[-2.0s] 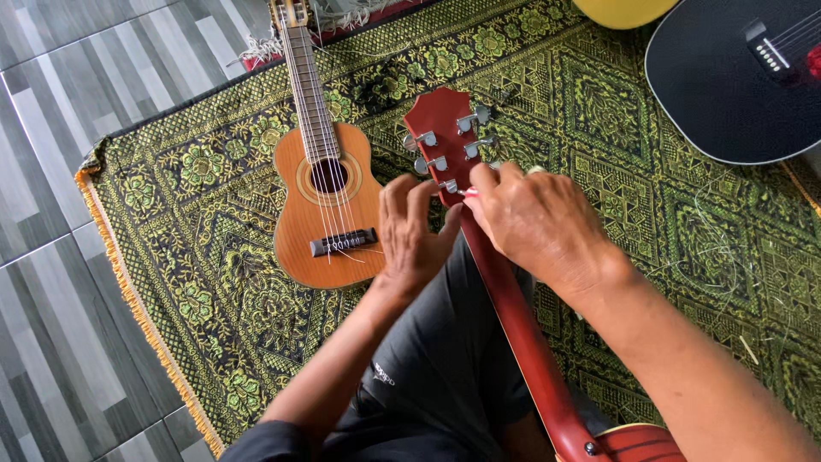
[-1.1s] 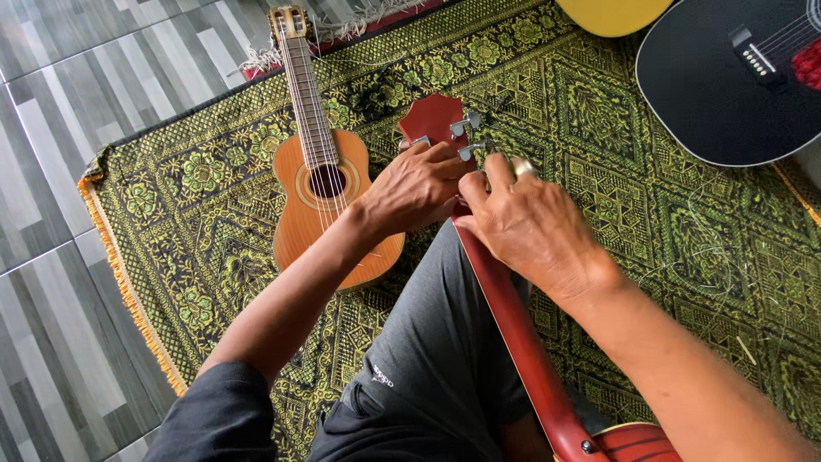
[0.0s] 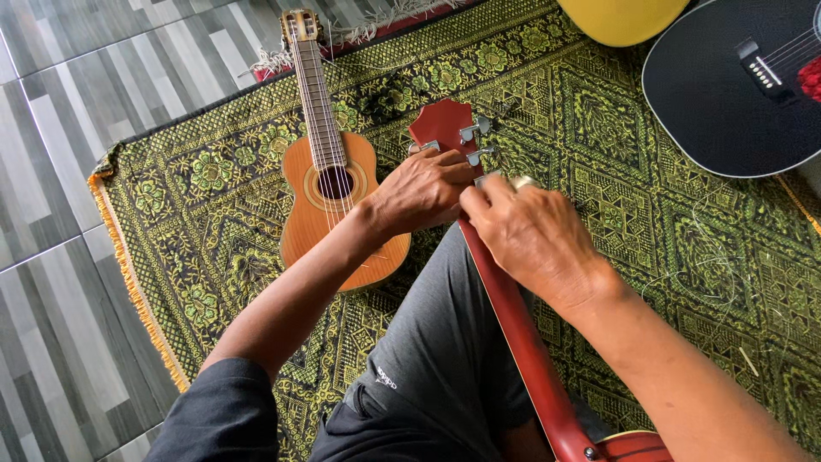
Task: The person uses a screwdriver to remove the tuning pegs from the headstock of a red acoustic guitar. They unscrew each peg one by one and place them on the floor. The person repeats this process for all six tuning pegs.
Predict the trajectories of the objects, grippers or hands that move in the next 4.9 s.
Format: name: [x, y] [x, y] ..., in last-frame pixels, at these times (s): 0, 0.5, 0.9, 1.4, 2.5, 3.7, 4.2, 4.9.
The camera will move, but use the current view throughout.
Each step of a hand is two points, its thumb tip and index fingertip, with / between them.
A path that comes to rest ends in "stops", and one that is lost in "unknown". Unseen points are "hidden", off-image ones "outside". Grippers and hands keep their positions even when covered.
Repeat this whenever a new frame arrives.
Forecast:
stars-and-stripes screwdriver: hidden hidden hidden [473, 208] hidden [567, 251] [698, 322] [744, 377]
red acoustic guitar: [525, 343] [522, 340] [522, 339] [520, 339] [520, 341] [528, 345] [563, 375] [538, 417]
left hand: [465, 201]/[453, 195] [463, 201]/[453, 196] [465, 201]/[460, 195] [466, 201]/[480, 173] [463, 201]/[475, 182] [484, 207]/[484, 197] [512, 212]/[514, 208] [607, 313]/[619, 323]
right hand: [475, 217]/[481, 207] [471, 213]/[475, 201] [468, 216]/[486, 200] [470, 216]/[495, 204] [477, 223]/[475, 204] [628, 244]/[586, 266] [693, 337]/[718, 332] [743, 385]/[755, 387]

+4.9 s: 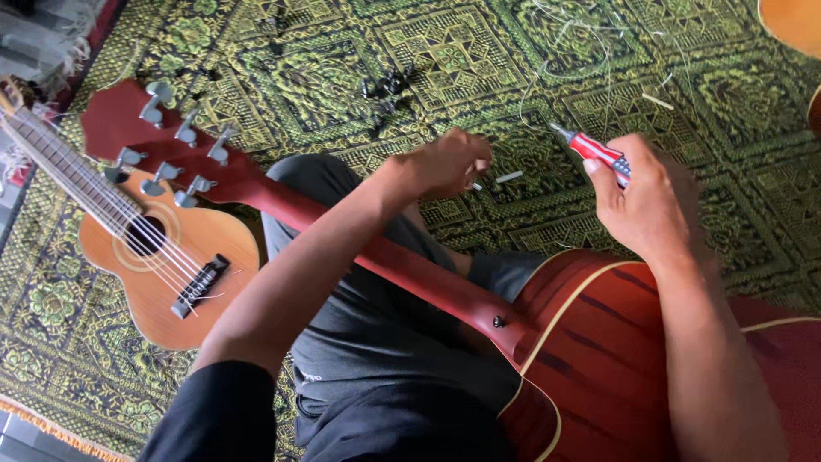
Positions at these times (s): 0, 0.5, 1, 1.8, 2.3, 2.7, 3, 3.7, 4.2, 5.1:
stars-and-stripes screwdriver: [594, 151] [594, 159] [593, 165] [593, 165] [603, 154] [464, 170] [242, 173] [153, 173] [148, 177] hidden
red acoustic guitar: [468, 304] [468, 304] [468, 304] [468, 304] [468, 304] [468, 304] [393, 251] [387, 238] stops
left hand: [467, 171]/[484, 172] [463, 210]/[462, 202] [458, 206]/[454, 203] [460, 198]/[456, 200] [495, 161]/[464, 175] [239, 224]/[241, 246] [175, 209]/[118, 216] [176, 187]/[146, 174] [176, 189]/[149, 179] [167, 185]/[159, 174]
right hand: [595, 161]/[609, 153] [596, 168]/[609, 161] [594, 174]/[606, 162] [596, 169]/[603, 159] [600, 165]/[618, 143] [470, 185]/[468, 157] [255, 188]/[241, 160] [144, 190]/[177, 160] [132, 191]/[169, 160] [99, 182]/[112, 197]

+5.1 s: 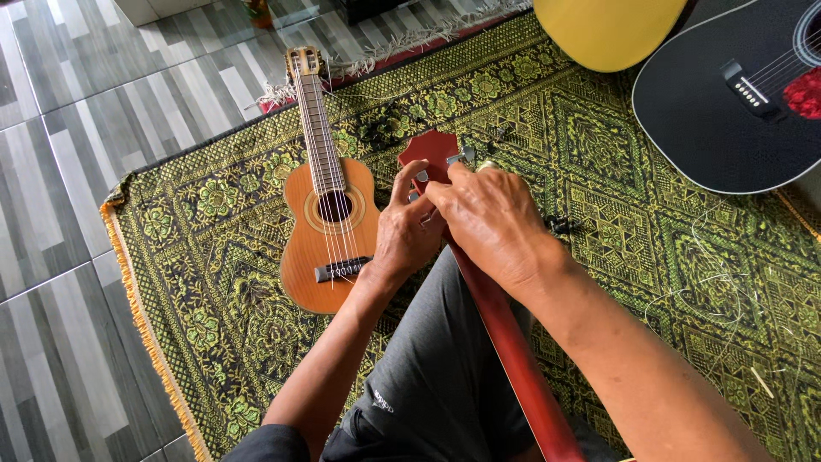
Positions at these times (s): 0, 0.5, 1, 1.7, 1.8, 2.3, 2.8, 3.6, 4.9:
red acoustic guitar: [507, 338] [509, 337] [509, 338] [510, 339] [510, 340] [511, 341] [513, 343] [514, 356] [516, 355]
left hand: [441, 206]/[442, 197] [441, 207]/[448, 202] [453, 221]/[447, 197] [436, 211]/[446, 207] [434, 210]/[439, 214] [441, 210]/[451, 199] [442, 216]/[449, 195] [442, 205]/[443, 203] [446, 205]/[447, 202]
right hand: [452, 191]/[441, 201] [455, 195]/[463, 178] [462, 191]/[440, 206] [436, 202]/[454, 202] [434, 191]/[457, 202] [451, 195]/[451, 191] [454, 197]/[439, 208] [443, 195]/[437, 194] [440, 201]/[435, 188]

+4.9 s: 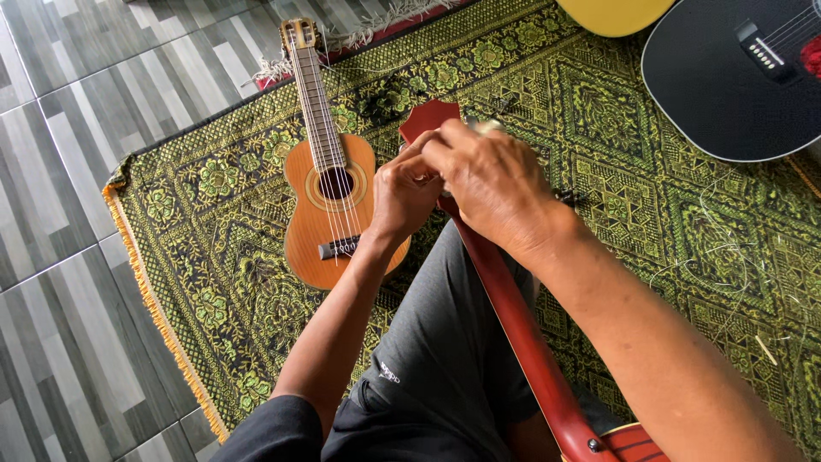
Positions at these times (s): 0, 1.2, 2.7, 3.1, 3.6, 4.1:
left hand: [446, 175]/[447, 172] [446, 178]/[443, 174] [437, 189]/[447, 178] [427, 184]/[434, 175] [439, 180]/[440, 159] [428, 184]/[444, 149]
right hand: [440, 170]/[434, 157] [455, 158]/[446, 144] [422, 175]/[446, 155] [446, 171]/[443, 161] [441, 181]/[448, 165] [440, 187]/[443, 160]

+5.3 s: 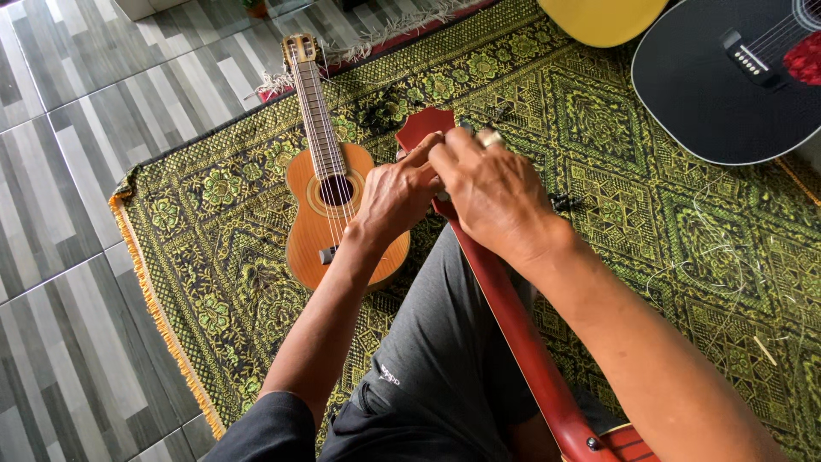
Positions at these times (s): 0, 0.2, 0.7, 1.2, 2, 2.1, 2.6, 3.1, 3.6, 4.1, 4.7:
stars-and-stripes screwdriver: hidden hidden hidden [468, 177] [668, 300] [691, 317] [737, 348] [742, 351] [737, 349] [734, 350] [737, 342]
red acoustic guitar: [517, 327] [518, 328] [518, 328] [517, 329] [535, 379] [547, 409] stops
left hand: [435, 186]/[442, 165] [432, 185]/[441, 166] [430, 187]/[444, 162] [444, 178]/[444, 174] [427, 188]/[440, 173] [444, 178]/[452, 191] [641, 309]/[634, 308] [573, 310]/[572, 312] [565, 316]/[561, 316] [554, 314]/[549, 312] [646, 321]/[624, 313]
right hand: [458, 182]/[448, 166] [434, 187]/[447, 160] [440, 187]/[456, 169] [505, 182]/[498, 189] [667, 313]/[681, 302] [691, 326]/[703, 321] [731, 363]/[755, 351] [738, 367]/[756, 352] [735, 364]/[748, 350] [731, 367]/[752, 348] [732, 356]/[755, 346]

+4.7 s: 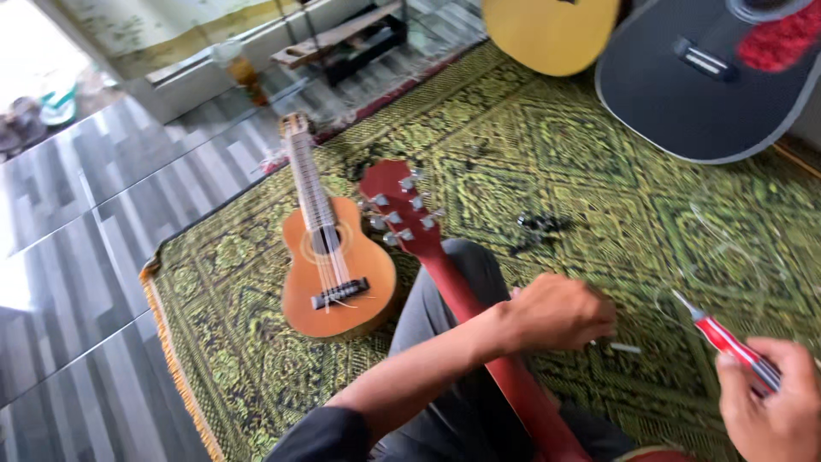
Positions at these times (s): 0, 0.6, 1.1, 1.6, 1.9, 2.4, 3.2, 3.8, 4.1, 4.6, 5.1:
stars-and-stripes screwdriver: [729, 343] [531, 274] [441, 221] [418, 204] [418, 204] [414, 204] [406, 204] [402, 205] hidden hidden hidden
red acoustic guitar: [500, 359] [469, 328] [480, 342] [478, 341] [479, 341] [479, 342] [480, 341] [477, 341] [478, 342] [487, 349] [491, 355]
left hand: [612, 328]/[591, 322] [394, 230]/[407, 210] [379, 226]/[384, 203] [398, 217]/[403, 200] [396, 219]/[410, 207] [396, 219]/[408, 208] [398, 218]/[409, 207] [400, 215]/[408, 203] [405, 213]/[407, 209] stops
right hand: [725, 358]/[750, 344] [545, 293]/[544, 259] [439, 228]/[456, 228] [412, 207]/[431, 201] [411, 205]/[430, 198] [405, 206]/[427, 199] [402, 206]/[423, 198] [416, 212]/[406, 204] [399, 208]/[419, 209] [402, 200]/[395, 205] [389, 221]/[403, 197]

